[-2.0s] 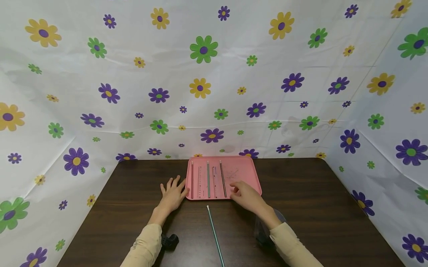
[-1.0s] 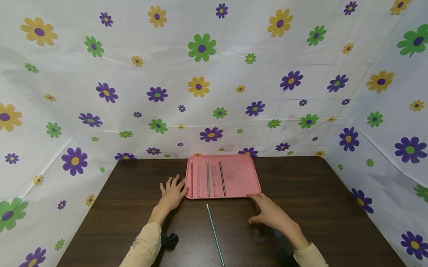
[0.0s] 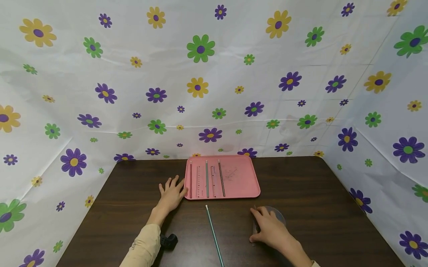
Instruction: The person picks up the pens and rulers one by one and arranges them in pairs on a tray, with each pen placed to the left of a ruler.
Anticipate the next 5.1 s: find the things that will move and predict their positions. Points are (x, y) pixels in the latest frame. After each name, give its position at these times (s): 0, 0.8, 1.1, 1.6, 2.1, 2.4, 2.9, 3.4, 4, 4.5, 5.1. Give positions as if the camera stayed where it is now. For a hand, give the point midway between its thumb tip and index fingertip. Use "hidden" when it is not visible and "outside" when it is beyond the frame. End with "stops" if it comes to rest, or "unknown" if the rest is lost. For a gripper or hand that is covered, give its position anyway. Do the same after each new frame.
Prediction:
clear triangular set square: (257, 229) (253, 230) (252, 227) (251, 233) (252, 233) (252, 231) (251, 223) (249, 217) (247, 206) (242, 195) (238, 188)
right hand: (254, 226) (261, 225) (254, 224) (254, 226) (257, 225) (257, 224) (256, 217) (255, 207) (251, 196) (245, 188) (241, 182)

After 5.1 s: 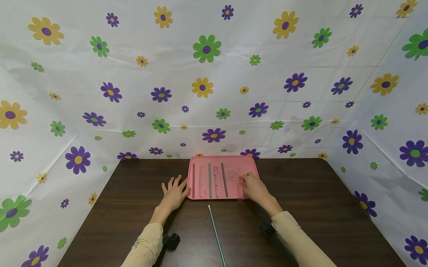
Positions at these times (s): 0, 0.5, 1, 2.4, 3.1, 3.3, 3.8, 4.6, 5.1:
clear triangular set square: (241, 189) (237, 185) (233, 185) stops
right hand: (244, 183) (240, 179) (237, 179) (234, 183) (230, 193) (226, 196) (219, 205) (214, 220) (213, 228)

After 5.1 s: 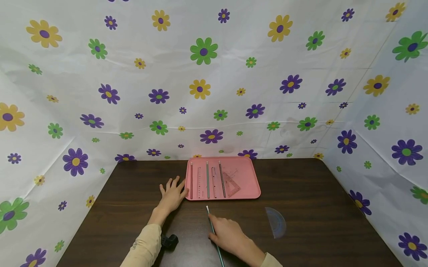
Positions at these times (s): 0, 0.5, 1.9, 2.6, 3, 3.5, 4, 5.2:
green striped pencil: (215, 237) (216, 238) (222, 222) (232, 206) (238, 197) (242, 190) (244, 185) (240, 180)
right hand: (212, 228) (214, 229) (222, 213) (233, 198) (238, 192) (242, 186) (245, 181) (240, 178)

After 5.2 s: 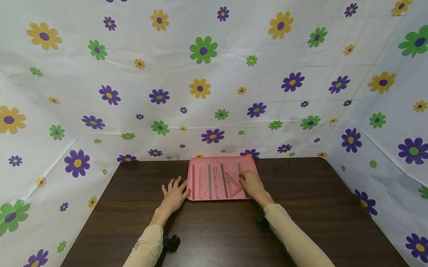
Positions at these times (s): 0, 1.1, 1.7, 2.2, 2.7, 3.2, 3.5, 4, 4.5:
right hand: (242, 178) (253, 187) (264, 201) (268, 215) (272, 222) (274, 226) (273, 225) (271, 221) (276, 220)

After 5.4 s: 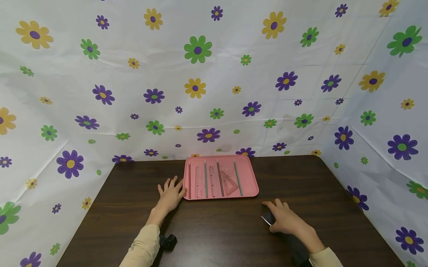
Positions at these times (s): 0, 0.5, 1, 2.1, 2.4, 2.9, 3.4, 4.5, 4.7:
clear semicircular protractor: (272, 220) (273, 222) (279, 225) (275, 216) (272, 209) (264, 198) (256, 186) (248, 180) (247, 179)
right hand: (271, 218) (272, 218) (274, 220) (269, 210) (266, 202) (260, 189) (253, 177) (246, 172) (246, 172)

